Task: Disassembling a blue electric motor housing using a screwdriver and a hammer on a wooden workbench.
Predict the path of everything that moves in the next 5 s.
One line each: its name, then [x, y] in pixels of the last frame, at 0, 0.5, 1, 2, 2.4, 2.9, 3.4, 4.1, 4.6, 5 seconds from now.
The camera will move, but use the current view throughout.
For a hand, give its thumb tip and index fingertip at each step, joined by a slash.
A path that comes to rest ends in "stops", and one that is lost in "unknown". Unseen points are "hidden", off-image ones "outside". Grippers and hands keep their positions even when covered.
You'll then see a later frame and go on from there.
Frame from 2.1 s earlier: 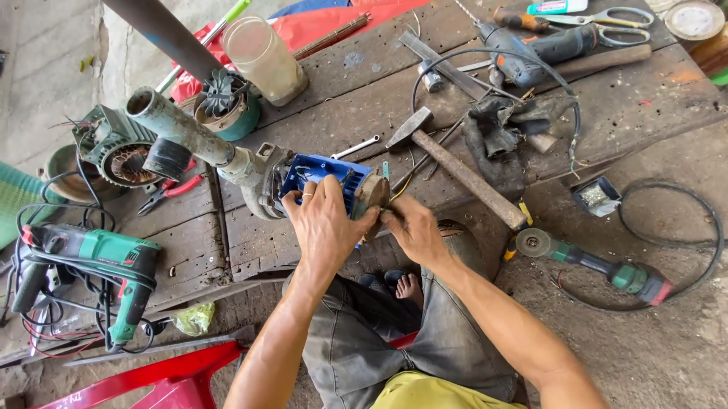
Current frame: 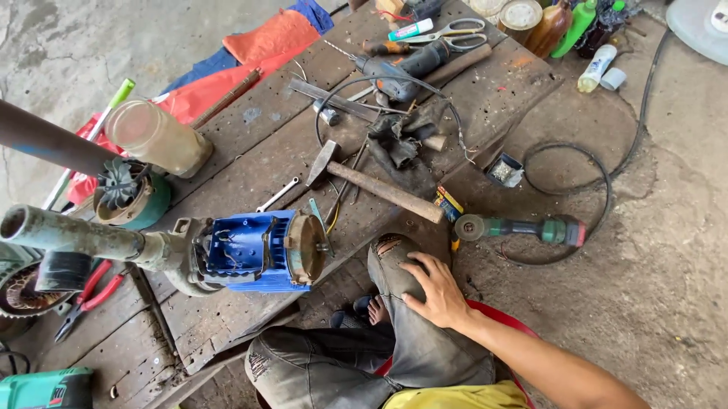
translucent plastic jar of bolts: [159, 139] [159, 139] [159, 139] [180, 139] [252, 136] [359, 328] [361, 333] stops
right hand: [404, 297]/[400, 266] [405, 297]/[400, 266] [404, 293]/[402, 266] [211, 149]/[190, 136] [285, 153]/[273, 138] [383, 357]/[382, 357] [365, 346]/[353, 343] [349, 338]/[354, 332] [388, 345]/[388, 338] [398, 334]/[402, 332]

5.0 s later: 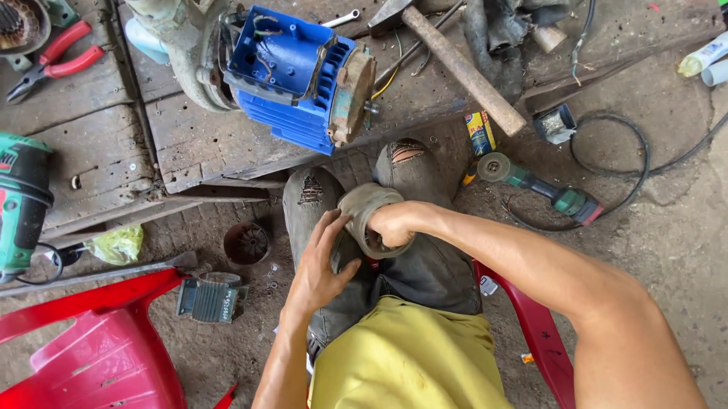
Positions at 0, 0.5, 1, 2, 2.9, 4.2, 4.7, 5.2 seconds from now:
blue electric pump motor: [287, 77] [287, 77] [287, 77] [287, 77] [287, 77] [277, 82] [280, 89] [274, 89]
left hand: [356, 264]/[349, 215] [358, 262]/[351, 239] [371, 251]/[365, 238] [352, 192]/[357, 210] [345, 183]/[331, 169] [348, 134]/[332, 123] [355, 150]/[359, 140] [335, 127]/[351, 121]
right hand: [396, 236]/[396, 236] [367, 240]/[363, 241] [381, 244]/[357, 216] [362, 202]/[359, 191] [351, 94]/[357, 81] [352, 83]/[355, 84] [353, 82]/[356, 82] [343, 78]/[346, 77]

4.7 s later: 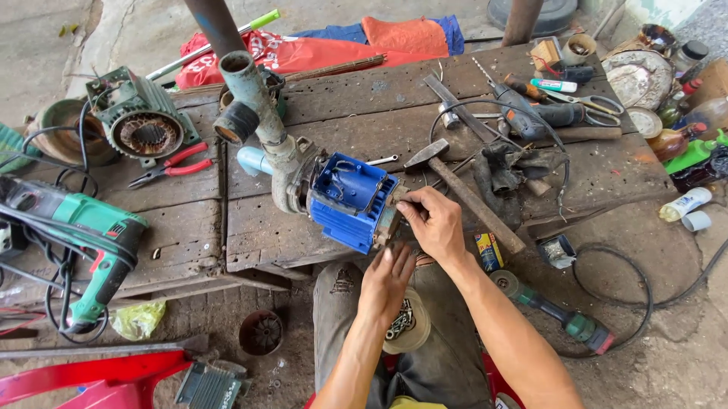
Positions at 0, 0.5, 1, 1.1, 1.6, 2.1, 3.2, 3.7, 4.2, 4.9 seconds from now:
blue electric pump motor: [347, 200] [343, 199] [348, 202] [348, 201] [344, 202] [336, 199] [337, 189] [354, 182] [362, 181] [361, 180]
dirty dark grey rag: [500, 178] [500, 178] [500, 178] [500, 178] [500, 178] [500, 178] [500, 178] [500, 178] [500, 178] [526, 189]
left hand: [392, 249]/[393, 242] [380, 230]/[389, 227] [389, 227]/[394, 224] [390, 226]/[394, 225] [391, 223]/[390, 223] [383, 223]/[387, 217] [405, 288]/[389, 255] [409, 214]/[370, 198] [405, 201]/[375, 194] [404, 202]/[373, 191]
right hand: [400, 201]/[402, 201] [394, 198]/[396, 197] [401, 204]/[402, 201] [401, 205]/[399, 202] [391, 207]/[388, 195] [398, 206]/[400, 195] [392, 207]/[398, 191] [396, 203]/[402, 195] [460, 156]/[462, 154] [507, 143]/[509, 146]

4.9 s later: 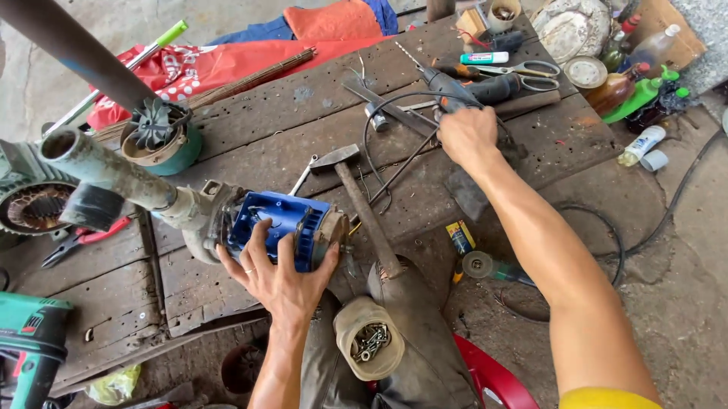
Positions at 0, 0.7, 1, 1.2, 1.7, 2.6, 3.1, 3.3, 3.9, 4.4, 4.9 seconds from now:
blue electric pump motor: [276, 229] [270, 235] [267, 241] [261, 244] stops
T-handle socket wrench: [407, 162] [390, 167] [390, 167] [387, 159] [441, 226] [418, 273] [423, 258] [416, 259] [424, 261] [417, 260] [415, 262]
dirty dark grey rag: [472, 182] [455, 187] stops
left hand: [333, 240]/[295, 237] [333, 239]/[290, 216] [329, 244]/[318, 236] [327, 244]/[316, 232] [322, 243]/[316, 232] [328, 242]/[308, 233] stops
right hand: [446, 133]/[450, 135] [423, 147]/[441, 127] [418, 120]/[436, 111] [422, 96]/[434, 97] [533, 243]/[536, 231] [528, 279]/[550, 252] [542, 265]/[535, 272] [541, 278]/[530, 256] [544, 291]/[551, 263] [544, 269]/[544, 252] [538, 253]/[540, 233]

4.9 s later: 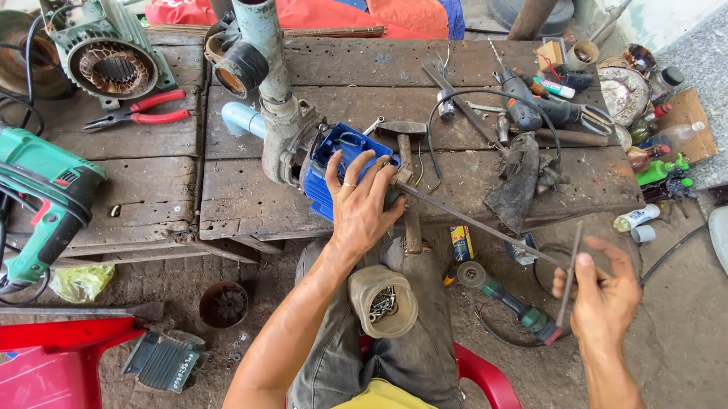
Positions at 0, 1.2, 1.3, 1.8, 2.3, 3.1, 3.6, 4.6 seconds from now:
right hand: [581, 257]/[588, 241] [576, 259]/[554, 259] [566, 267]/[592, 245] [576, 254]/[554, 253] [574, 258]/[551, 285] [576, 258]/[567, 249] [567, 256]/[540, 287] [559, 286]/[567, 264]

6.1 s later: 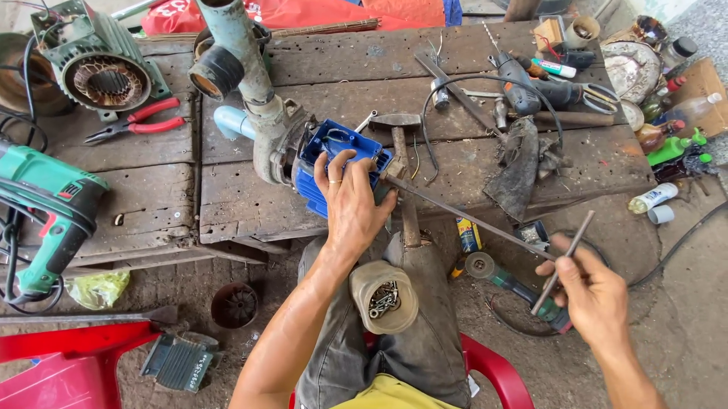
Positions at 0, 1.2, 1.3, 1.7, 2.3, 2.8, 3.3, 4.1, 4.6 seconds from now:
T-handle socket wrench: [475, 222] [482, 223] [481, 224] [480, 219] [477, 219] [490, 227] [494, 231] [480, 219] [492, 216]
left hand: [390, 190]/[371, 167] [503, 228]/[492, 227] [500, 229]/[488, 227] [505, 240]/[484, 224] [508, 240]/[490, 226] [507, 241]/[491, 227] [505, 239]/[485, 227] [469, 233]/[481, 209] [380, 305]/[385, 303]
right hand: [561, 262]/[556, 241] [574, 248]/[555, 242] [580, 256]/[609, 223] [558, 268]/[574, 243] [574, 239]/[547, 244] [588, 249]/[569, 235] [581, 284]/[600, 253] [564, 251]/[565, 231] [590, 236]/[566, 244]

